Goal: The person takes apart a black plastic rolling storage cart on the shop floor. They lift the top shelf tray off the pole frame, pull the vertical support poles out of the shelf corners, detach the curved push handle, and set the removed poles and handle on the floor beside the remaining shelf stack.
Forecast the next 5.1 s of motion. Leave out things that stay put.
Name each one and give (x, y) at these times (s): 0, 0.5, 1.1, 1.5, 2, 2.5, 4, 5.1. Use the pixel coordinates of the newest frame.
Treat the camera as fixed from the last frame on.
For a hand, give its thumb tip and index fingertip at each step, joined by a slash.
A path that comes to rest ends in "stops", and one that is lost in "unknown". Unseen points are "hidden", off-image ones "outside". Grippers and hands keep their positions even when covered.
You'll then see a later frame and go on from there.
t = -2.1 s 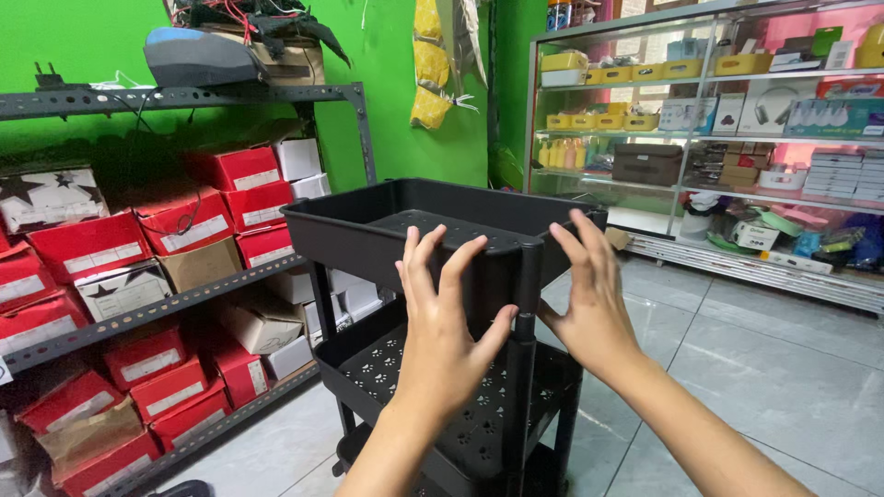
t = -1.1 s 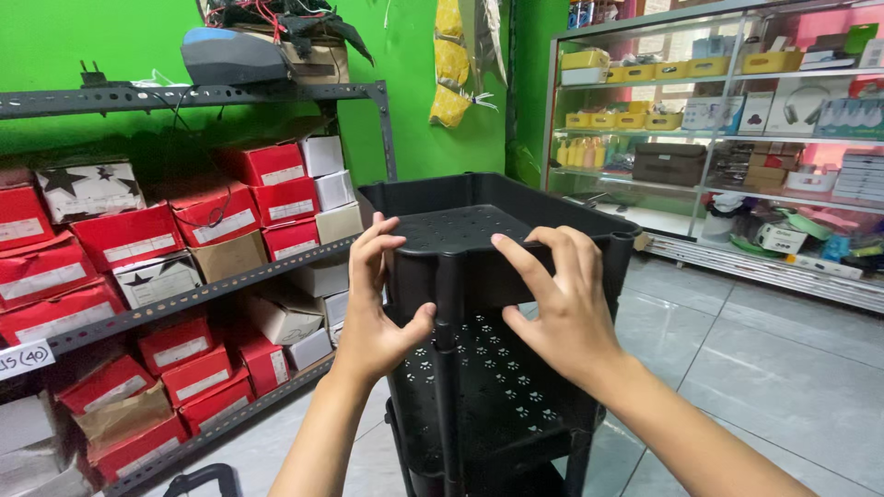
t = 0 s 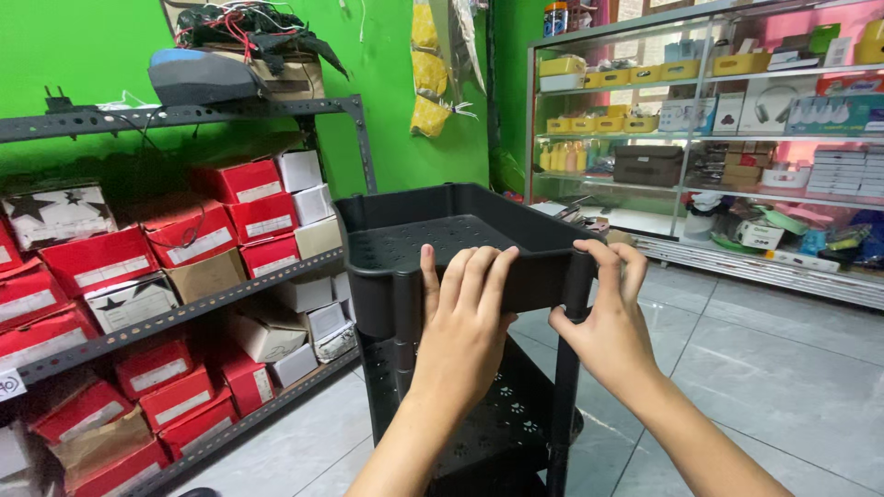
black plastic shelf tray: (453, 248) (435, 247) (434, 240) (424, 240) (421, 239) (433, 246) (441, 254) (434, 249)
black rolling storage cart: (483, 421) (450, 411) (452, 416) (447, 414) (446, 413) (442, 413) (473, 403) (488, 394)
left hand: (510, 319)/(507, 249) (466, 325)/(455, 250) (507, 313)/(490, 247) (493, 313)/(477, 242) (486, 314)/(473, 239) (458, 330)/(438, 251) (483, 340)/(440, 291) (490, 311)/(474, 244)
right hand: (558, 314)/(586, 242) (505, 331)/(567, 273) (526, 311)/(570, 259) (531, 309)/(556, 260) (514, 283)/(527, 209) (514, 300)/(527, 241) (514, 304)/(508, 241) (539, 287)/(537, 201)

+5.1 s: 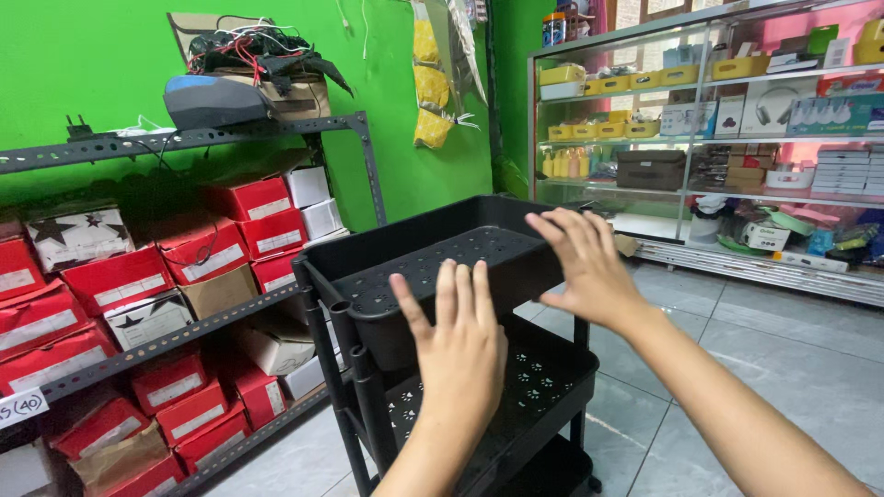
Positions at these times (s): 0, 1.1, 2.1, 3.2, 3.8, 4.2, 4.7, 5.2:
black plastic shelf tray: (435, 265) (451, 274) (438, 269) (448, 275) (457, 270) (445, 264) stops
black rolling storage cart: (490, 407) (483, 412) (470, 409) (463, 437) (464, 427) (452, 422) (449, 418) (457, 415)
black support pole: (581, 331) (581, 331) (581, 331) (550, 418) (542, 413) (493, 405) (489, 405) (432, 453)
left hand: (491, 325)/(473, 260) (457, 344)/(445, 279) (479, 343)/(488, 272) (523, 365)/(496, 296) (501, 314)/(476, 304) (452, 297)/(424, 296) (460, 278)/(432, 273) (459, 278)/(431, 273)
right hand: (539, 300)/(534, 217) (524, 330)/(525, 260) (533, 331)/(564, 269) (524, 354)/(538, 273) (508, 359)/(531, 264) (461, 352)/(466, 342) (474, 328)/(465, 359) (525, 339)/(511, 331)

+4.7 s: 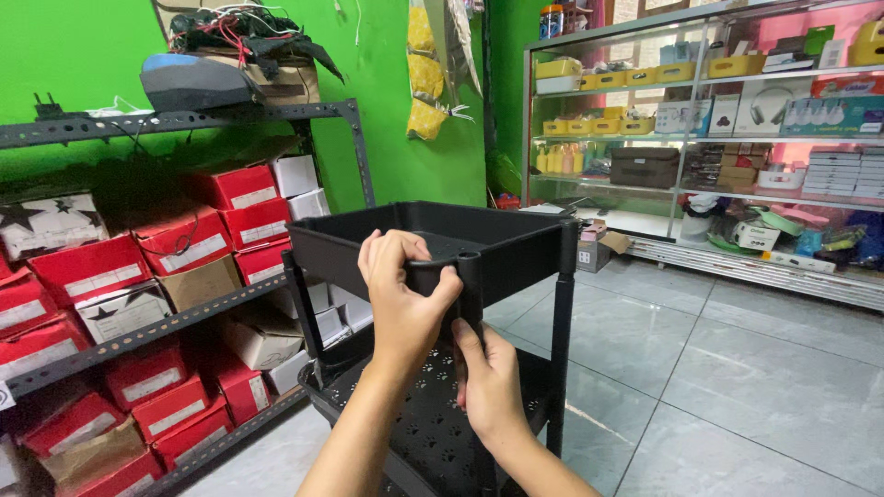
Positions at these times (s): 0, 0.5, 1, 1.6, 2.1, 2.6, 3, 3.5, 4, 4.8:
black plastic shelf tray: (431, 253) (438, 250) (438, 248) (453, 249) (447, 263) (445, 258) (443, 257) (429, 227) (400, 192) (76, 307)
black rolling storage cart: (435, 414) (441, 413) (443, 404) (452, 409) (460, 422) (458, 419) (461, 418) (360, 424) stops
black support pole: (477, 407) (413, 465) stops
black support pole: (561, 329) (561, 329) (558, 331) (559, 354) (554, 375) (554, 372) (552, 364) (544, 372) stops
left hand: (450, 269)/(420, 264) (449, 269)/(419, 263) (472, 285)/(448, 255) (445, 297)/(423, 253) (442, 323)/(437, 274) (478, 294)/(451, 250) (466, 281)/(438, 242) (462, 280)/(443, 245) (434, 264)/(419, 231) (124, 444)/(95, 423)
right hand: (463, 321)/(453, 352) (515, 333)/(501, 324) (555, 284)/(574, 266) (556, 298)/(579, 276) (548, 315)/(574, 291) (547, 306)/(566, 289) (546, 298)/(564, 272) (518, 291)/(549, 219) (495, 261)/(497, 230) (248, 389)/(237, 371)

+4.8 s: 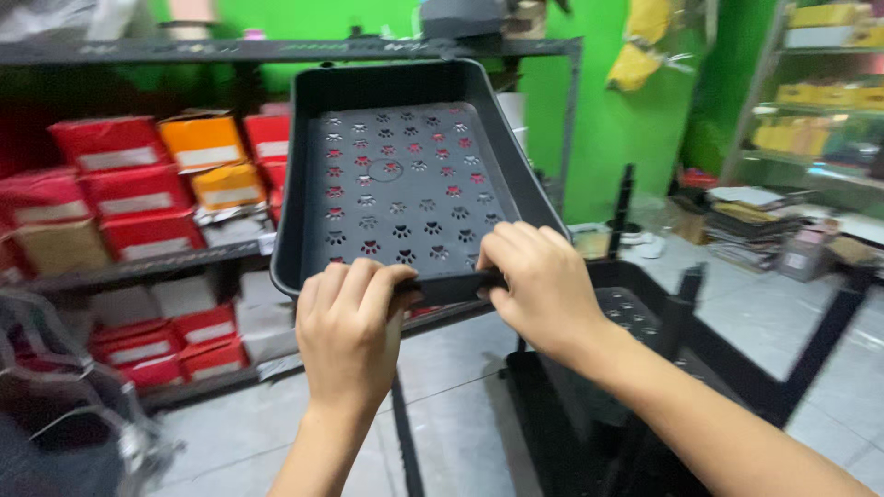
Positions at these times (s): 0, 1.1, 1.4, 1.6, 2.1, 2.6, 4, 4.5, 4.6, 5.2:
black plastic shelf tray: (403, 186) (221, 437) (229, 451) (246, 459) (260, 471) (259, 463) (404, 349) stops
black support pole: (670, 338) hidden hidden hidden hidden hidden (645, 337) (650, 324) stops
left hand: (416, 297)/(408, 275) outside outside outside outside outside (624, 449)/(597, 424) (635, 446)/(600, 425) (635, 448)/(591, 427) (617, 435)/(585, 430)
right hand: (493, 288)/(495, 269) outside outside outside outside outside (634, 366)/(633, 347) (684, 344)/(635, 373) (653, 363)/(630, 360) (675, 363)/(617, 379)

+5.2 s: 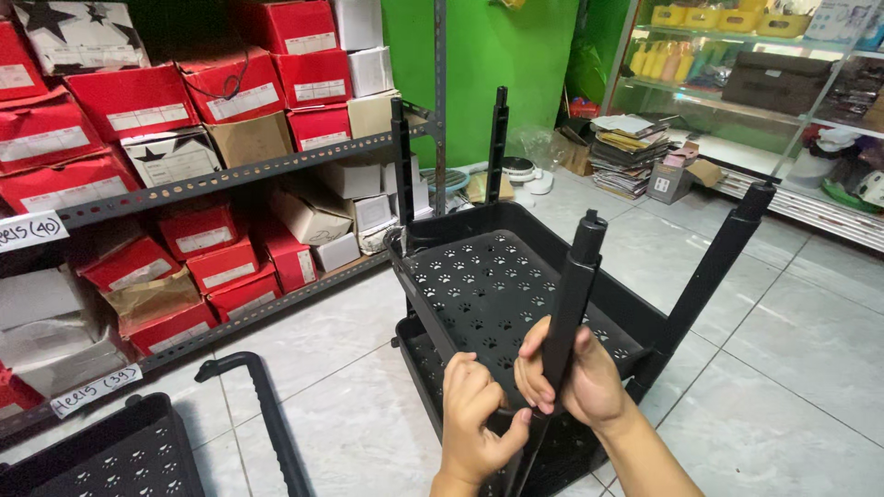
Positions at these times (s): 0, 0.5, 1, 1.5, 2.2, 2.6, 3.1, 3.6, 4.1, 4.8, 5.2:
black support pole: (568, 306) (568, 313) (566, 307) (560, 309) (566, 312) (561, 311) (564, 309) (564, 307) (567, 308) (574, 290) (501, 250)
left hand: (529, 412)/(494, 414) (525, 411)/(498, 411) (523, 408)/(492, 411) (521, 410)/(492, 414) (523, 408)/(494, 414) (523, 410)/(493, 412) (535, 415)/(497, 414) (537, 418)/(494, 413) (539, 419)/(494, 414) (535, 418)/(493, 411) (475, 387)/(463, 370)
right hand: (591, 329)/(526, 355) (585, 344)/(540, 357) (547, 378)/(539, 345) (568, 379)/(521, 347) (563, 424)/(524, 373) (554, 412)/(537, 388) (540, 412)/(539, 373) (556, 401)/(527, 370) (556, 419)/(529, 377) (567, 386)/(529, 361) (499, 360)/(484, 324)

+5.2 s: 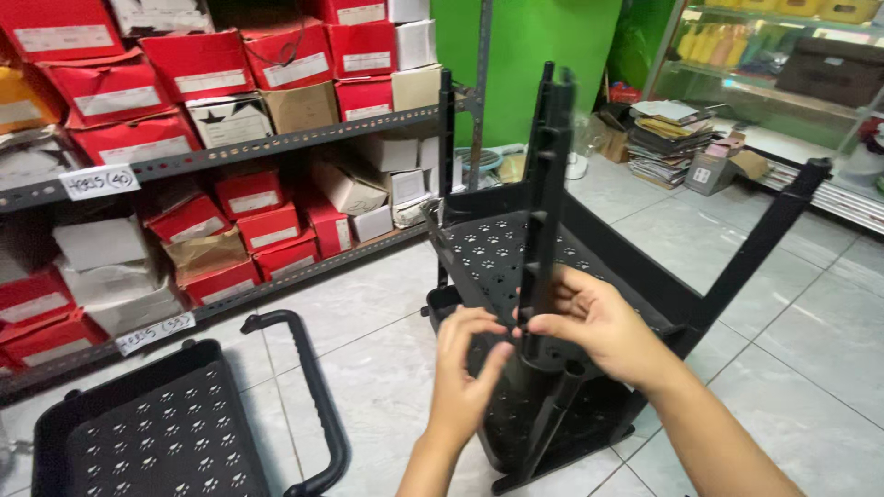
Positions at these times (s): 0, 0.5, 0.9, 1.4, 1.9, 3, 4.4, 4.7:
black rolling storage cart: (552, 290) (552, 290) (552, 290) (552, 290) (552, 290) (539, 293) stops
black support pole: (544, 221) (368, 350) (358, 392) (352, 398) (337, 386) stops
black support pole: (756, 248) (756, 248) hidden hidden hidden (758, 253) (706, 275) (708, 275)
left hand: (509, 349)/(498, 332) (355, 390)/(345, 377) (349, 420)/(342, 388) (356, 416)/(343, 389) (359, 380)/(348, 349) (678, 356)/(678, 309) (635, 371)/(603, 354) (633, 371)/(604, 356)
right hand: (535, 325)/(522, 291) (365, 397)/(381, 382) (364, 429)/(380, 415) (369, 428)/(373, 408) (369, 387)/(379, 338) (686, 318)/(742, 274) (667, 329)/(673, 315) (690, 320)/(660, 303)

